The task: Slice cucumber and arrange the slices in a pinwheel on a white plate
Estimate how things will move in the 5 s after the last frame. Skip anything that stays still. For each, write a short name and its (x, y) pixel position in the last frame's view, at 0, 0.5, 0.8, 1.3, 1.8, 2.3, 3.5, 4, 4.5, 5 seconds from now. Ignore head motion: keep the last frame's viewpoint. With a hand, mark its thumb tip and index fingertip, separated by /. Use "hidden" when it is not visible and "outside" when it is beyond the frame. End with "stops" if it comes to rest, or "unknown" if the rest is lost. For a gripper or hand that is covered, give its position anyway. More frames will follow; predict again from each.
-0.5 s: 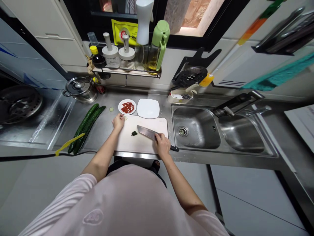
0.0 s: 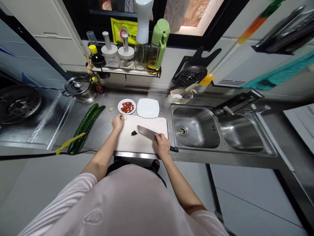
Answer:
kitchen knife with black handle: (155, 136) (155, 131) (154, 129) (140, 134) (139, 135) (139, 135) (140, 137) (138, 134) (140, 136) (138, 134)
left hand: (123, 119)/(123, 117) (125, 123)/(126, 121) (129, 132)/(130, 130) (133, 134)/(135, 132) stops
right hand: (157, 140)/(156, 135) (157, 136)/(156, 132) (154, 133)/(152, 130) (143, 138)/(142, 137) (143, 140)/(142, 139) (143, 140)/(142, 139) (145, 142)/(142, 141) (142, 138)/(139, 137) (145, 142)/(142, 141) (143, 140)/(140, 138)

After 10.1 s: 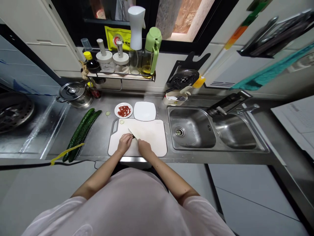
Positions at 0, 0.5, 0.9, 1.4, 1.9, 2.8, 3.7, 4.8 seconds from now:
kitchen knife with black handle: (137, 139) (135, 137) (136, 138) (139, 141) (141, 144) (145, 142) (151, 142) (154, 142)
thin round cucumber slice: hidden hidden hidden hidden hidden hidden (141, 135) (124, 123)
left hand: (132, 138)/(134, 137) (132, 138)/(134, 137) (132, 138)/(134, 137) (132, 139)/(134, 137) (132, 139)/(134, 137) (132, 137)/(133, 136) (140, 135)/(141, 132) (124, 123)/(123, 122)
right hand: (142, 145)/(139, 144) (140, 142)/(137, 141) (140, 142)/(137, 141) (143, 147)/(141, 146) (145, 149)/(143, 148) (147, 146)/(146, 144) (149, 142)/(146, 136) (156, 146)/(154, 140)

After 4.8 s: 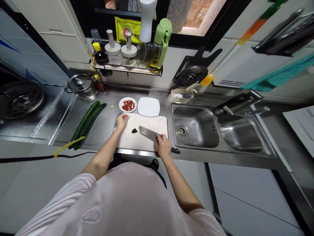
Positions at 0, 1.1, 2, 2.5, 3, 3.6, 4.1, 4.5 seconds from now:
kitchen knife with black handle: (156, 137) (155, 136) (155, 129) (145, 131) (141, 132) (140, 132) (140, 132) (142, 136)
left hand: (128, 117)/(127, 116) (127, 117)/(126, 116) (130, 129)/(131, 128) (133, 131)/(135, 130) stops
right hand: (158, 141)/(157, 135) (157, 140)/(155, 135) (155, 132)/(154, 129) (146, 134)/(146, 134) (143, 136)/(144, 136) (142, 136)/(143, 136) (143, 137)/(142, 137) (147, 142)/(144, 140)

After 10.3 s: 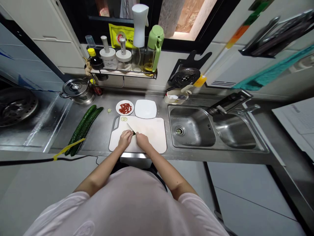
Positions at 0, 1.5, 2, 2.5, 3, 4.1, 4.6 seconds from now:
kitchen knife with black handle: (135, 134) (137, 135) (135, 134) (138, 137) (140, 138) (143, 142) (147, 142)
right hand: (139, 138)/(137, 136) (140, 139)/(138, 138) (139, 137)/(137, 136) (142, 141)/(140, 140) (144, 143)/(142, 142) (148, 148)/(145, 146) (150, 147)/(149, 146)

